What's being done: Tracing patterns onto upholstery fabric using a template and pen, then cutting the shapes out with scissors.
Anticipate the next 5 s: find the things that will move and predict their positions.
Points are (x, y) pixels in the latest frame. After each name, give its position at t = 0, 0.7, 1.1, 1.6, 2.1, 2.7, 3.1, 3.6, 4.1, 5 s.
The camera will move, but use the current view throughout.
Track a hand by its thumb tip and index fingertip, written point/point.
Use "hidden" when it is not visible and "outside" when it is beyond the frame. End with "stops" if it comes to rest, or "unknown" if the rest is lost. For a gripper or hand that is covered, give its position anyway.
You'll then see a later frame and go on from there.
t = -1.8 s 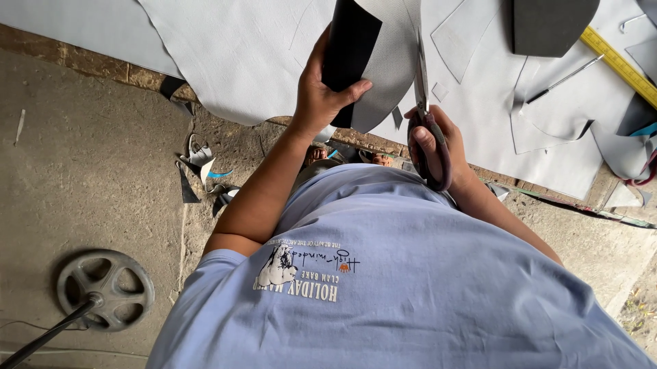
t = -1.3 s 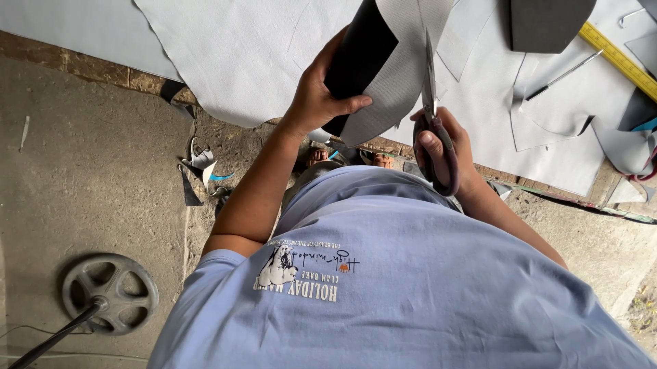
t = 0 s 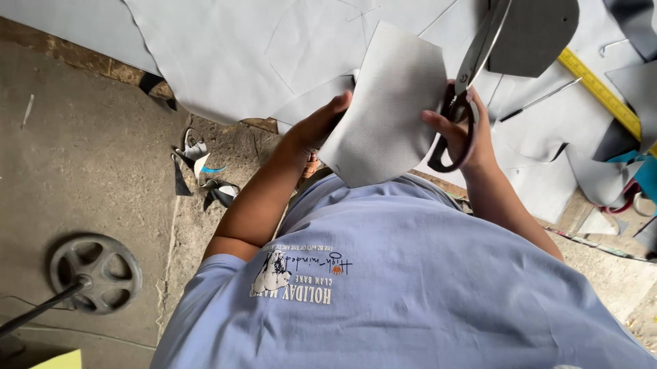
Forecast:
scissors with maroon handles: (463, 87) outside outside (420, 4) (347, 142) (317, 135) (314, 132) (305, 122) (298, 107) (428, 132)
grey and black shield-shaped fabric piece: (388, 105) outside hidden hidden hidden hidden hidden hidden hidden hidden
large grey fabric remnant with black back: (246, 56) (246, 56) (246, 56) (246, 56) (310, 95) (291, 87) (282, 82) (275, 68) (262, 70) (249, 58)
left hand: (349, 91)/(386, 96) (330, 72)/(314, 49) (336, 80)/(320, 58) (336, 74)/(316, 53) (290, 121)/(279, 113) (287, 115)/(286, 117) (285, 116)/(286, 118) (284, 115)/(283, 120) (282, 113)/(281, 122) (360, 97)/(361, 68)
right hand: (429, 111)/(440, 91) outside outside (415, 0)/(410, 8) (335, 142)/(344, 153) (303, 135)/(317, 147) (301, 135)/(316, 145) (291, 121)/(303, 134) (285, 109)/(299, 121) (417, 123)/(410, 137)

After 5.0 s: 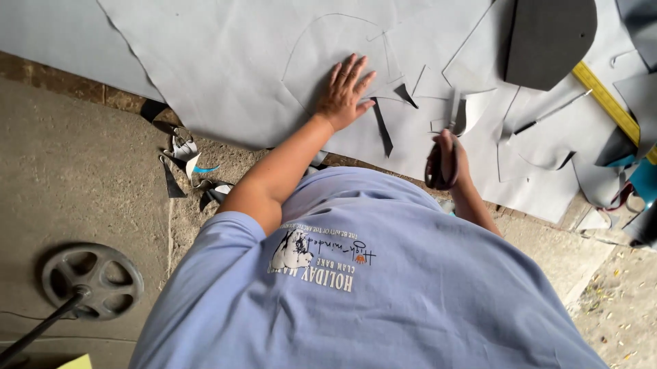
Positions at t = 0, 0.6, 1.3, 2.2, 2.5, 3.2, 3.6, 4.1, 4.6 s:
scissors with maroon handles: (450, 138) (403, 131) (395, 120) (390, 103) (390, 101) (408, 70) (407, 70) (398, 58) (375, 39)
large grey fabric remnant with black back: (257, 62) (259, 60) (249, 64) (256, 61) (255, 65) (244, 75) stops
left hand: (375, 99)/(376, 68) (385, 95)/(386, 84) (378, 96)/(375, 101) (376, 115)/(368, 124) (367, 119)/(371, 98) (372, 112)/(384, 90) (373, 111)/(384, 90) (370, 109)/(384, 89) (373, 118)/(385, 91)
right hand: (439, 131)/(430, 142) (400, 124)/(395, 139) (384, 116)/(385, 132) (376, 94)/(380, 113) (381, 91)/(382, 109) (396, 82)/(404, 80) (398, 82)/(408, 86) (389, 70)/(397, 71) (375, 56)/(379, 55)

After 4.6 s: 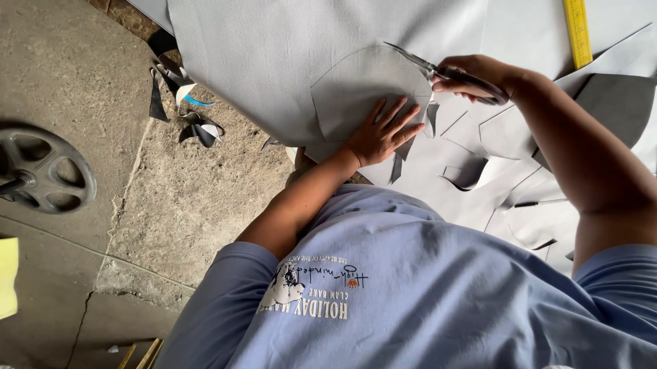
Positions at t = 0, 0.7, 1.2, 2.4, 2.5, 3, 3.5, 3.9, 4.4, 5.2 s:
scissors with maroon handles: (441, 72) (424, 42) (405, 35) (354, 63) (351, 67) (355, 96) (563, 197) (481, 196) (445, 171) (487, 174)
grey and black shield-shaped fabric piece: hidden (357, 98) (357, 98) (357, 98) (357, 98) (385, 111) (397, 104) (359, 21) (359, 34) (473, 143)
left hand: (399, 141)/(425, 124) (404, 136)/(424, 126) (406, 138)/(423, 126) (409, 141)/(425, 129) (409, 140)/(426, 130) (410, 149)/(433, 138) (390, 74)/(385, 52) (331, 41)/(318, 7) (346, 38)/(332, 5) (430, 129)/(449, 98)
right hand: (434, 90)/(437, 88) (422, 67)/(425, 60) (408, 59)/(403, 52) (363, 87)/(358, 71) (359, 92)/(355, 73) (358, 130)/(367, 98) (550, 191)/(544, 186) (464, 196)/(473, 184) (428, 180)/(434, 171) (468, 184)/(468, 165)

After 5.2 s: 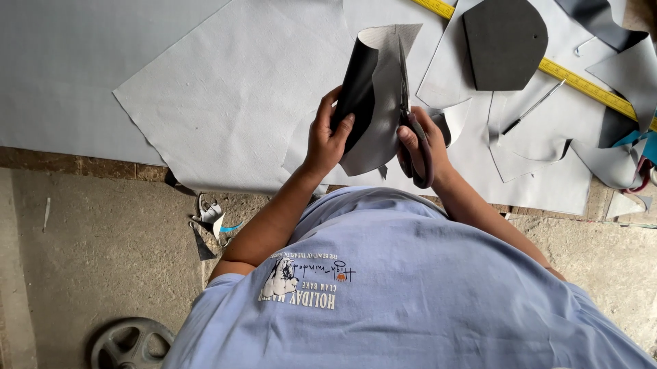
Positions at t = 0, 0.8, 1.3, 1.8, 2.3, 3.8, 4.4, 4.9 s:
scissors with maroon handles: (407, 115) (433, 72) (448, 92) (462, 84) (557, 135) (554, 171) stops
grey and black shield-shaped fabric piece: (372, 100) (322, 31) (345, 23) hidden hidden hidden hidden hidden
large grey fabric remnant with black back: (241, 92) (241, 92) (241, 92) (241, 92) (283, 75) (327, 83) (542, 61) hidden
left hand: (348, 114)/(343, 88) (281, 38)/(295, 41) (333, 2)/outside unknown
right hand: (398, 129)/(394, 120) (429, 69)/(419, 82) (434, 87)/(438, 98) (446, 82)/(453, 87) (544, 127)/(556, 138) (432, 92)/(443, 90) (578, 54)/(583, 61) (643, 72)/(654, 53)

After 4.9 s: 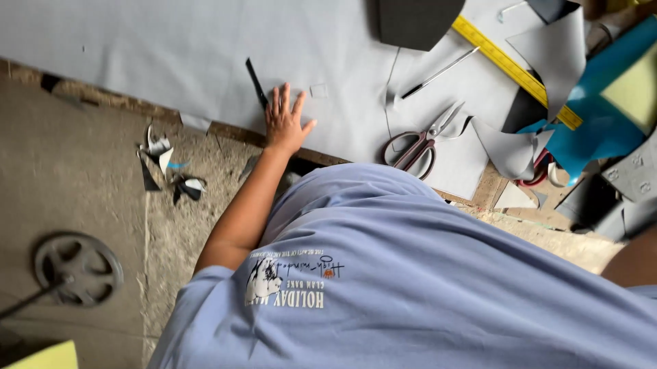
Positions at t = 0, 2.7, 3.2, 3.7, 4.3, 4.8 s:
long yellow ruler: (488, 48) (478, 66) (508, 66) (545, 65) (515, 32) (162, 139)
ballpoint pen with black cap: (439, 72) outside outside outside (541, 1) (286, 99)
thin black fabric strip: (256, 84) (221, 128) stops
grey fabric offcut: (436, 92) (448, 82) hidden hidden hidden hidden
left hand: (311, 121)/(304, 94) (302, 147)/(311, 145) (337, 137)/(346, 137) (348, 132)/(356, 131) (290, 144)/(298, 139) (31, 105)/(40, 79)
right hand: (534, 42)/(549, 21) (402, 6)/outside unknown

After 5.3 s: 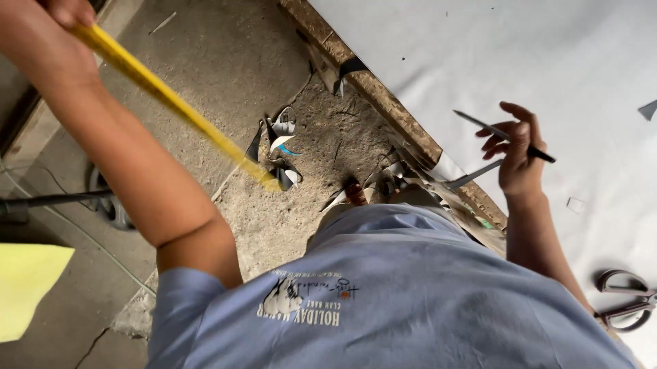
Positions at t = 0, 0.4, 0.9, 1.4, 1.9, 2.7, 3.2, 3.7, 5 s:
long yellow ruler: (133, 70) (238, 108) (262, 83) (272, 50) (247, 83) (256, 83) (254, 76) (252, 75) (337, 164)
ballpoint pen with black cap: (505, 136) (504, 34) outside outside outside outside outside outside (541, 111)
left hand: outside/(36, 11) (257, 79)/(258, 103) (275, 65)/(272, 94) (289, 39)/(285, 43) (291, 57)/(299, 64) (292, 48)/(290, 59) (293, 40)/(296, 56) (292, 39)/(295, 59) (371, 147)/(367, 160)
right hand: (524, 126)/(501, 108) (477, 16)/(492, 16) outside outside (352, 4)/outside outside outside outside (538, 76)/(530, 84)

